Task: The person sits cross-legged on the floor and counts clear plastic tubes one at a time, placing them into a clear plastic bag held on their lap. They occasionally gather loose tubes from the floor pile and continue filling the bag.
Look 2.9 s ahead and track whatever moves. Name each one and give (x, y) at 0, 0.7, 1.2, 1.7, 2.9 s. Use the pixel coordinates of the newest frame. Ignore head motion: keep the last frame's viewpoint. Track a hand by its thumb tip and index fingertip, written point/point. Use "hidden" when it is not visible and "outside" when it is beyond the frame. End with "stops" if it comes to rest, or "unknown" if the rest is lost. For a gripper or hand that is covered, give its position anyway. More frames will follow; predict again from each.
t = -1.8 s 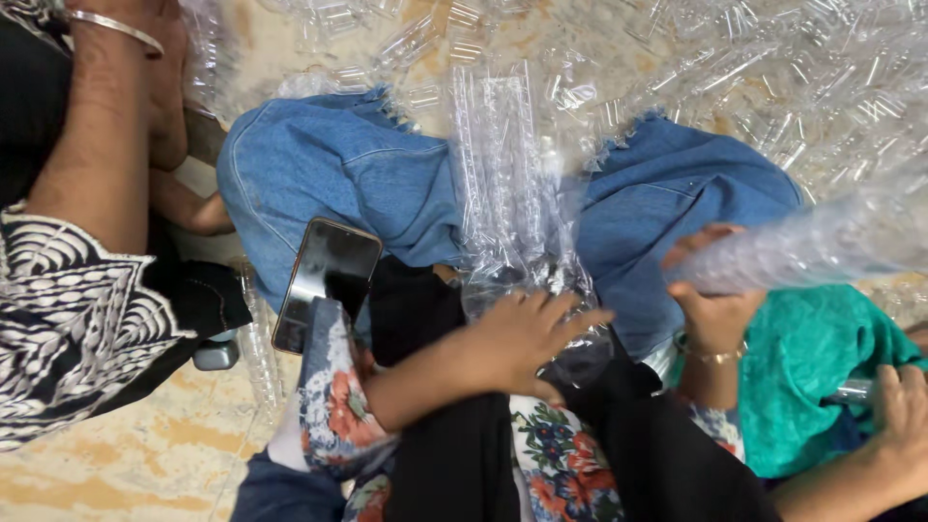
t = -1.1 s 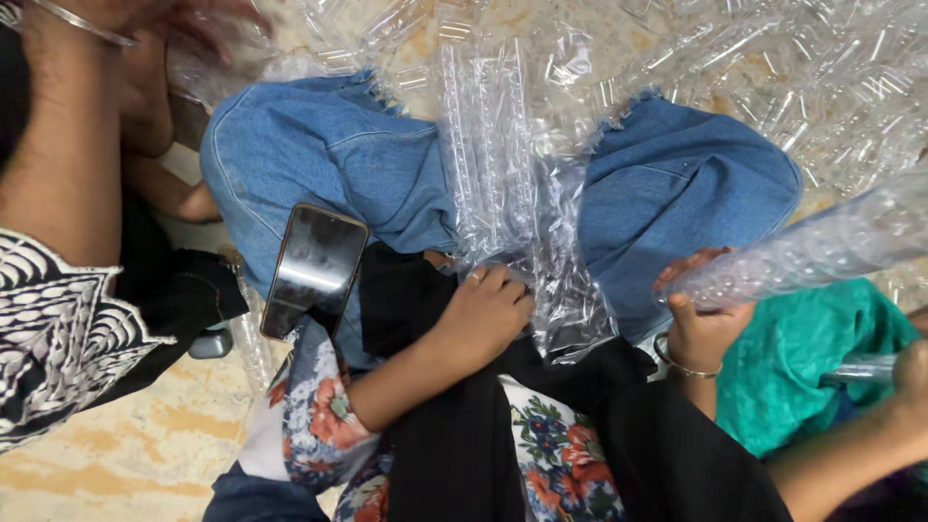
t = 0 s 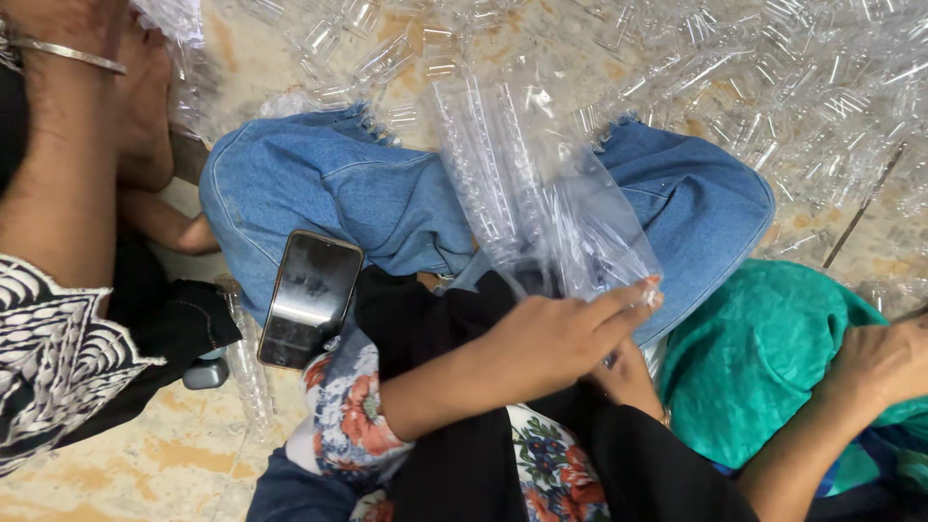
clear plastic bag: (539, 196) (520, 187) (537, 181) (538, 191) (515, 194)
stack of clear plastic tubes: (573, 254) (539, 196) (538, 136) (557, 160) (534, 148)
left hand: (591, 343)/(644, 299) (558, 340)/(617, 293) (570, 338)/(635, 298) (577, 353)/(629, 314) (556, 360)/(611, 327)
right hand: (906, 322)/(904, 324) (544, 281)/(568, 251) (497, 253)/(509, 199) (573, 254)/(590, 194) (831, 304)/(813, 289)

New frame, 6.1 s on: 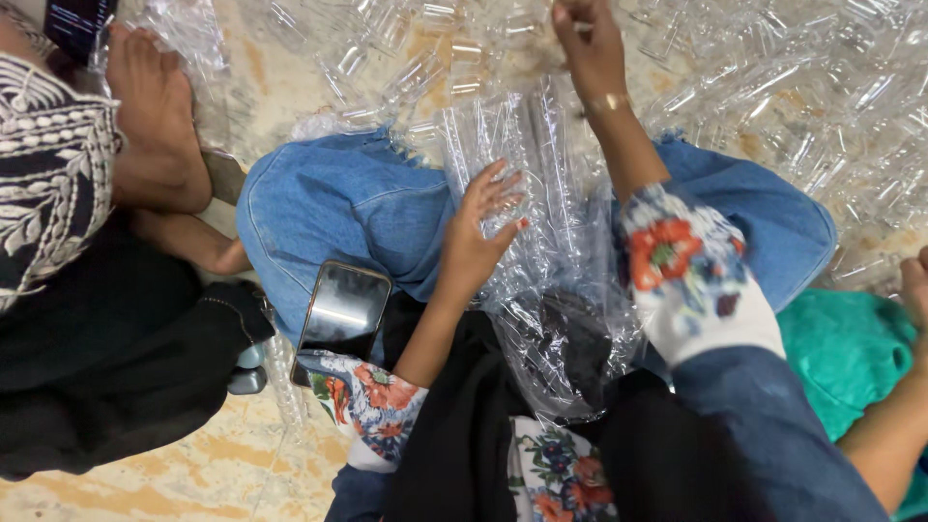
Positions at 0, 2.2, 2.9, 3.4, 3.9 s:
stack of clear plastic tubes: (500, 206) (506, 228) (517, 276) (511, 274) (500, 264)
left hand: (524, 225)/(499, 159) (501, 202)/(521, 185) (501, 245)/(539, 247) (505, 242)/(535, 225) (502, 237)/(523, 209)

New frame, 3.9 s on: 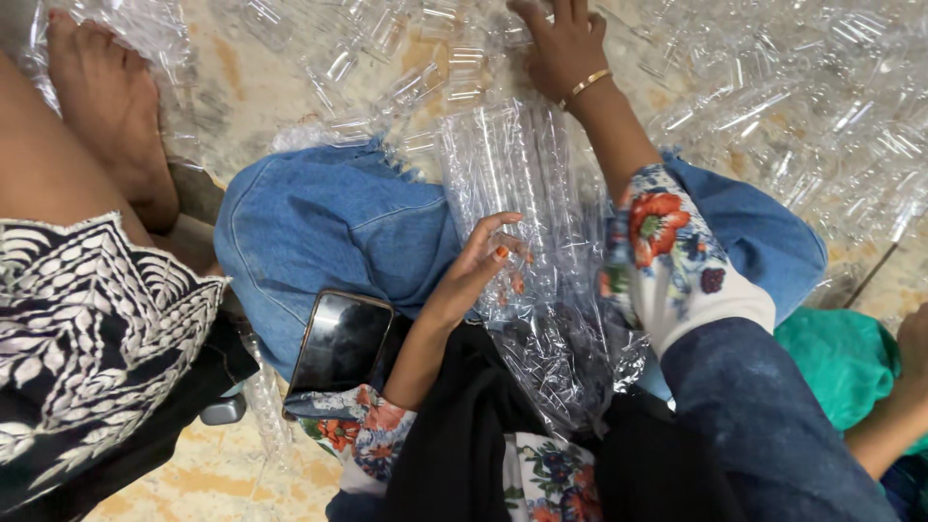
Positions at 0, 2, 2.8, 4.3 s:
stack of clear plastic tubes: (499, 276) (492, 312) (499, 340) (497, 335)
left hand: (502, 250)/(519, 218) (506, 283)/(525, 257) (525, 324)/(538, 306) (521, 306)/(537, 287)

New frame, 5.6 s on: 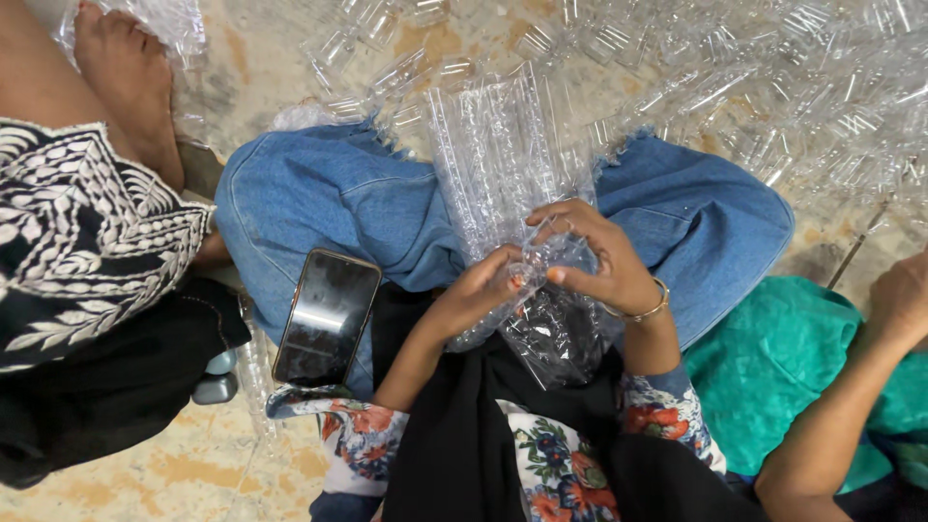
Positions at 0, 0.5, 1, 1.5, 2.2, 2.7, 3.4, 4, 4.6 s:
stack of clear plastic tubes: (496, 302) (487, 300) (482, 298) (480, 303) (349, 351) (503, 355) (590, 349) (590, 237) (566, 187)
left hand: (520, 279)/(536, 264) (489, 267)/(519, 237) (487, 245)/(517, 233) (491, 251)/(513, 232) (237, 406)/(231, 351) (465, 364)/(481, 237) (514, 278)/(536, 271) (597, 367)/(647, 344) (603, 352)/(646, 319)
right hand: (552, 272)/(545, 237) (520, 308)/(501, 250) (530, 48)/(526, 26) (508, 277)/(509, 248) (421, 365)/(424, 315) (537, 375)/(550, 330) (612, 402)/(635, 372) (826, 271)/(832, 267) (874, 287)/(878, 301)

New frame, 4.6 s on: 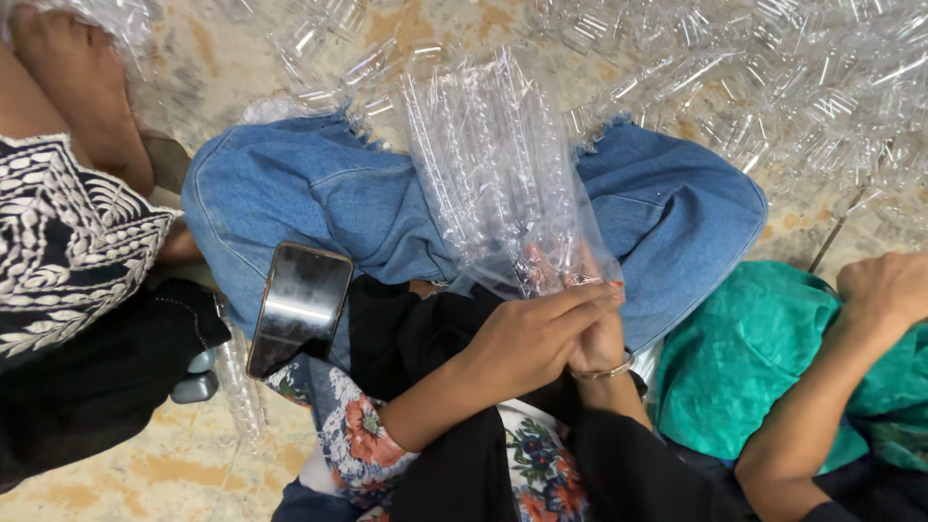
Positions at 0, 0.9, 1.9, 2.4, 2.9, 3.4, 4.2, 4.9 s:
clear plastic bag: (505, 181) (527, 183) (525, 194) (517, 190) (514, 199) (511, 199) (502, 198) (562, 137)
stack of clear plastic tubes: (544, 174) (556, 144) (549, 145) (549, 145) hidden hidden hidden hidden
left hand: (577, 334)/(617, 300) (598, 355)/(646, 315) (592, 370)/(638, 338) (586, 374)/(626, 345) (558, 373)/(575, 322) (520, 355)/(543, 330) (469, 266)/(489, 230) (433, 148)/(475, 129)
right hand: (849, 268)/(853, 282) (873, 256)/(888, 278) (889, 250)/(891, 274) (892, 249)/(896, 267) (889, 250)/(906, 253) (798, 263)/(803, 257) (569, 268)/(552, 236) (674, 107)/(663, 100)

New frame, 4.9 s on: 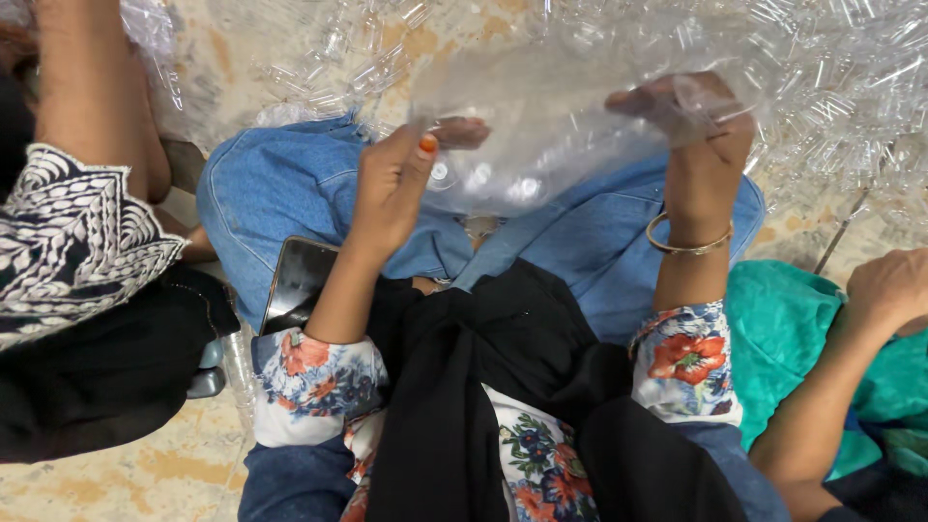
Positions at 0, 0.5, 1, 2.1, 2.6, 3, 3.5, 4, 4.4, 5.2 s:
clear plastic bag: (558, 130) (562, 149) (515, 161) (473, 129) (543, 29) (677, 173) (722, 483) outside outside outside
left hand: (434, 134)/(474, 119) (461, 162)/(460, 82) (426, 175)/(432, 166) (408, 130)/(427, 120) (472, 93)/(474, 33) (604, 210)/(571, 128) outside/(628, 443) outside outside (521, 487)/outside
right hand: (662, 97)/(653, 92) (601, 181)/(622, 59) (591, 140)/(577, 142) (536, 98)/(510, 96) (610, 70)/(618, 44) (735, 235)/(852, 175) outside/(792, 515) outside outside outside

